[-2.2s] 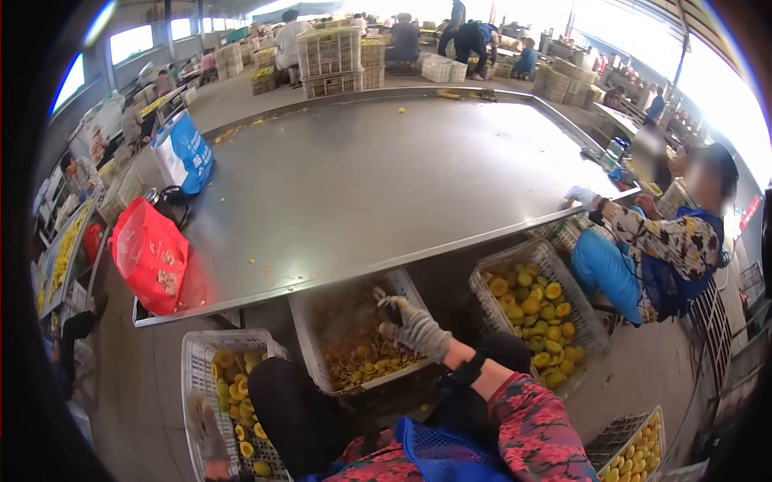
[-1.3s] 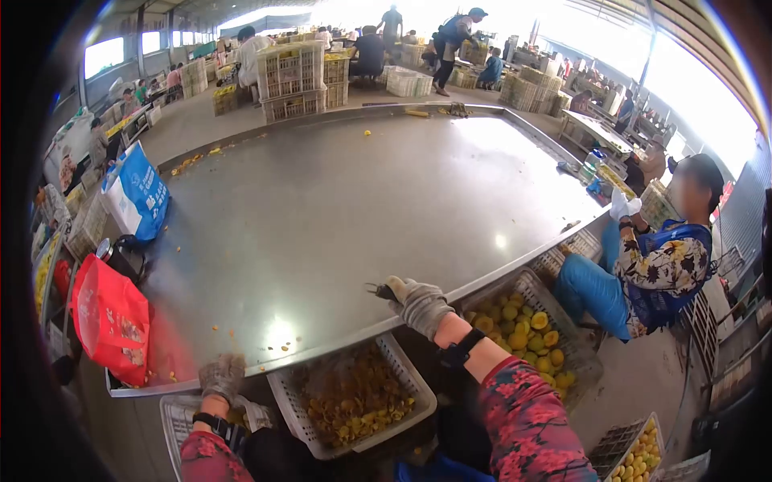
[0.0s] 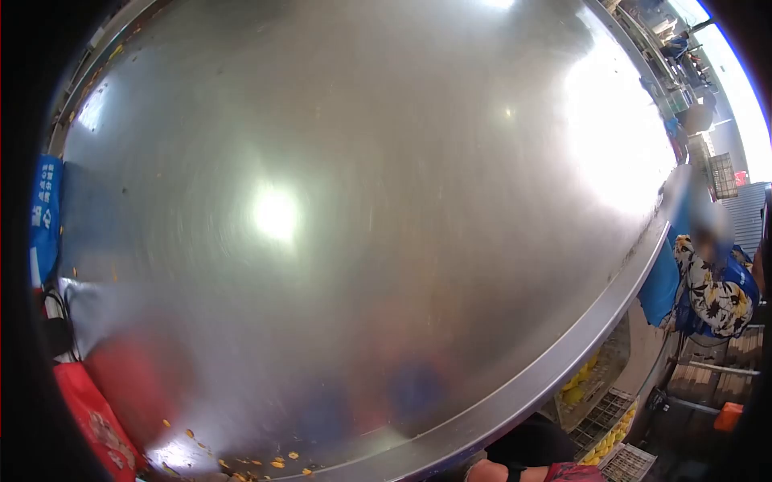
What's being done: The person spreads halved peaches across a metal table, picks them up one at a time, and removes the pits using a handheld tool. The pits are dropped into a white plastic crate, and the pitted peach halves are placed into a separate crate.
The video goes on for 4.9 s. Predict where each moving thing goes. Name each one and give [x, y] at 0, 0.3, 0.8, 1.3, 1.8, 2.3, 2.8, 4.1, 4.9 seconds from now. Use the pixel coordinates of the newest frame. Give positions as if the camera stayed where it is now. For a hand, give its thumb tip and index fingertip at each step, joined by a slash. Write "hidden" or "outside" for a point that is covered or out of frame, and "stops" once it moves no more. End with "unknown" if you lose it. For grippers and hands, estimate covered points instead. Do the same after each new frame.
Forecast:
black-handled pitting tool: hidden hidden [559, 457] [641, 472] [606, 467] [603, 469] outside outside outside
left hand: outside/[242, 481] outside/[244, 476] outside outside outside outside outside [214, 155]/[179, 136] [216, 144]/[178, 131]
right hand: [417, 459]/[414, 443] [402, 464]/[401, 453] [572, 470]/[575, 457] outside/[640, 470] outside/[613, 469] outside/[604, 473] outside outside outside

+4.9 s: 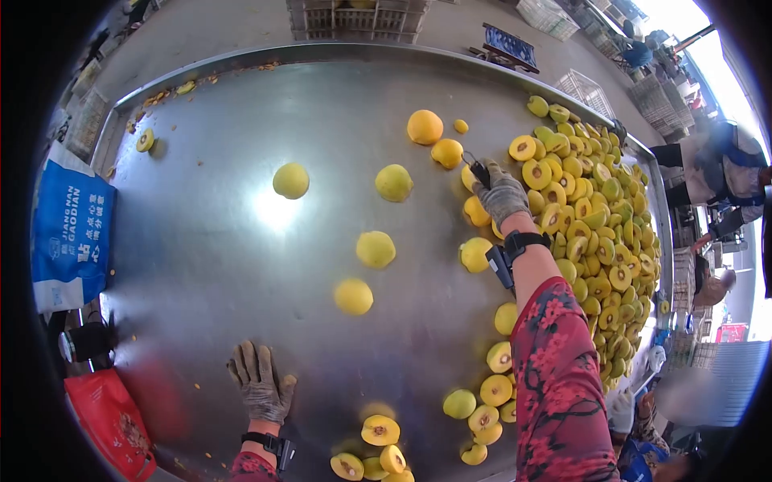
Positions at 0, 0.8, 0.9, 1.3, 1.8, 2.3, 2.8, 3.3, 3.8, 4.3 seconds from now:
black-handled pitting tool: [479, 171] [433, 111] [419, 118] [356, 222] [307, 254] [319, 337] [493, 309] [403, 444] [553, 329] [554, 383]
orange peach half: [423, 127] [423, 128] [418, 131] [361, 206] [323, 437] stops
yellow-green peach half: [291, 181] [291, 181] [291, 181] [291, 181] [291, 181] [340, 311] [353, 417] stops
left hand: [293, 378]/[261, 346] [291, 377]/[261, 346] [292, 375]/[261, 345] [292, 377]/[262, 350] [284, 375]/[262, 347] [286, 375]/[264, 347] [285, 374]/[260, 346] stops
right hand: [476, 184]/[484, 163] [426, 124]/[436, 103] [415, 124]/[425, 106] [349, 230]/[355, 203] [298, 265]/[295, 237] [335, 339]/[328, 315] [484, 319]/[495, 304] [404, 447]/[402, 434] [542, 335]/[553, 321] [546, 379]/[550, 368]

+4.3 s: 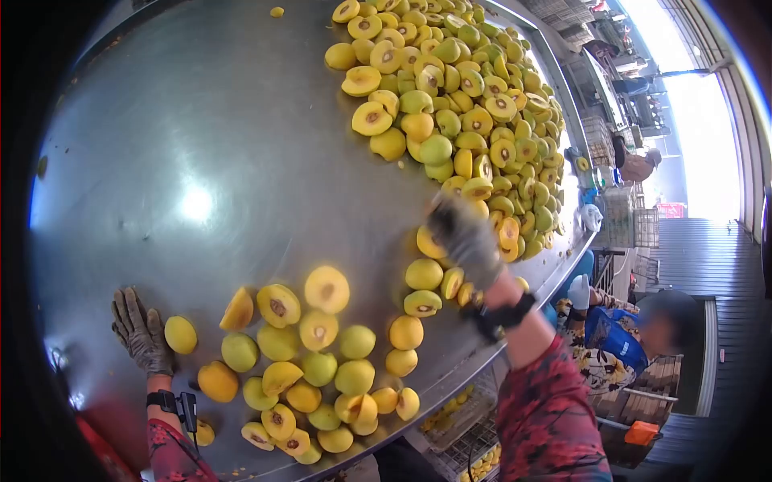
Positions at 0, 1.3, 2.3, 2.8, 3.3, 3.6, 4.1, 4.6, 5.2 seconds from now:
black-handled pitting tool: [440, 221] [313, 377] outside outside hidden outside outside outside outside
large yellow peach half with white kernel: [279, 305] [279, 305] [279, 305] [279, 305] [279, 305] [279, 305] [229, 388] [245, 459] outside
white plastic crate of pits: hidden hidden hidden [285, 416] [286, 460] stops
left hand: [151, 312]/[125, 289] outside/[212, 465] outside [333, 474]/[331, 467] outside outside [248, 450]/[226, 435] outside outside
right hand: [426, 218]/[426, 202] [312, 382]/[302, 363] [366, 471]/[340, 455] outside outside outside outside outside outside

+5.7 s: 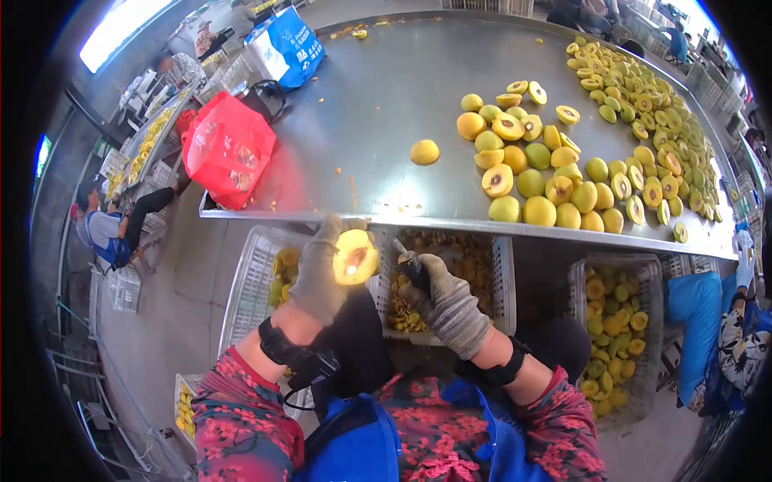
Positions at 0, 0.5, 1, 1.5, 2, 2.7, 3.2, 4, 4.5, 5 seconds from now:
black-handled pitting tool: [414, 269] [440, 281] [452, 221] [445, 220] [442, 227] [442, 241] [448, 250] [452, 249] [451, 250] [446, 256]
large yellow peach half with white kernel: [355, 257] [403, 247] [432, 191] [433, 189] [439, 190] [446, 198] [449, 202] [449, 212] [452, 211] [443, 209]
left hand: [325, 217]/[361, 227] [385, 213]/[409, 220] [414, 162]/[437, 170] [416, 165]/[436, 172] [426, 174]/[439, 175] [439, 186]/[448, 187] [458, 198]/[463, 198] [461, 216]/[468, 211] [454, 197]/[466, 202] [438, 184]/[452, 190]
right hand: [405, 286]/[413, 263] [437, 295]/[449, 272] [444, 235]/[454, 211] [435, 229]/[445, 219] [428, 238]/[441, 220] [427, 259]/[439, 239] [433, 270]/[446, 247] [445, 266]/[442, 269] [437, 275]/[436, 267] [436, 270]/[444, 245]

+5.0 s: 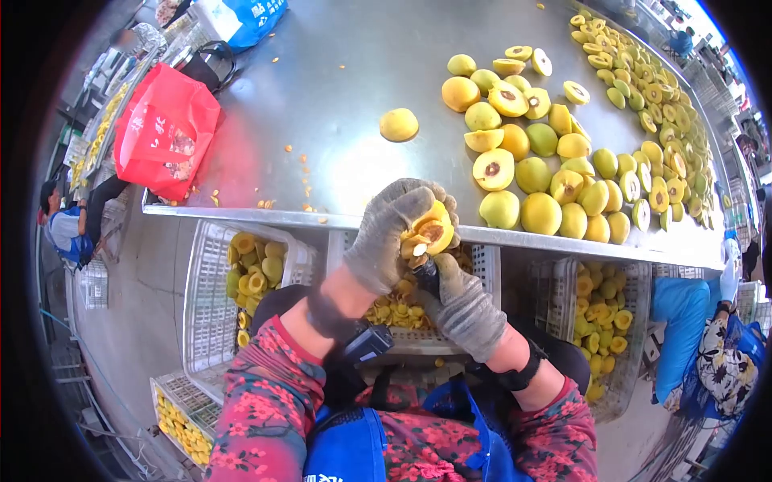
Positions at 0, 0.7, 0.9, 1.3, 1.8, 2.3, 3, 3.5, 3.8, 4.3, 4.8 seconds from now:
black-handled pitting tool: [426, 275] [425, 293] [444, 268] [458, 267] [444, 274] [450, 268] [457, 260] [438, 263] [428, 265] [428, 268] [419, 273]
large yellow peach half with white kernel: [428, 229] [404, 208] [425, 228] [409, 226] hidden hidden hidden hidden hidden hidden hidden
golden yellow peach half: [398, 124] [398, 124] [398, 124] [398, 124] [398, 124] [412, 126] [441, 233] [432, 238] [429, 240] [434, 236] [438, 242]
left hand: [422, 192]/[440, 196] [385, 167]/[414, 174] [421, 200]/[435, 198] [405, 187]/[424, 196] [240, 248]/[218, 227] [424, 141]/[420, 120] [434, 194]/[462, 200] [414, 207]/[442, 204] [422, 209]/[441, 207] [435, 224]/[442, 216] [442, 220]/[456, 219]
right hand: [412, 292]/[423, 260] [429, 305]/[431, 280] [436, 285]/[445, 262] [476, 280]/[473, 266] [468, 285]/[464, 277] [456, 289]/[465, 268] [443, 277]/[457, 253] [421, 274]/[440, 236] [410, 281]/[428, 240] [407, 291]/[422, 251] [404, 298]/[411, 260]

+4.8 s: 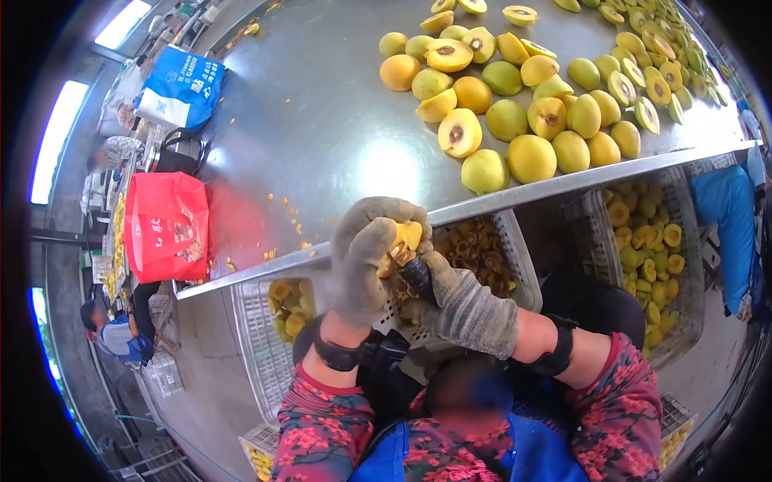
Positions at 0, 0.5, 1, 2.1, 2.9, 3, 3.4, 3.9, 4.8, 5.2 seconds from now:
black-handled pitting tool: [415, 272] [422, 285] [425, 306] [437, 298] [473, 282] [479, 270] [479, 253] [444, 258] [418, 271] [417, 274]
golden yellow peach half: [402, 242] [395, 245] [401, 254] [310, 248] hidden hidden hidden hidden hidden hidden
yellow peach half with dark pit: [458, 133] [458, 133] [458, 133] [458, 133] [462, 143] [456, 150] [411, 166] [410, 236] [391, 251] [393, 245]
left hand: [382, 224]/[409, 212] [406, 255]/[415, 224] [415, 271]/[435, 245] [284, 226]/[306, 213] [460, 131]/[473, 122] [450, 145]/[461, 127] [417, 163]/[416, 148] [358, 220]/[397, 191] [357, 244]/[381, 206] [361, 247]/[383, 205]
right hand: [408, 302]/[402, 262] [410, 308]/[407, 262] [421, 348]/[425, 344] [462, 298]/[458, 291] [500, 281]/[494, 270] [505, 272]/[497, 260] [476, 283]/[480, 247] [438, 288]/[446, 256] [412, 294]/[410, 260] [405, 306]/[408, 266]

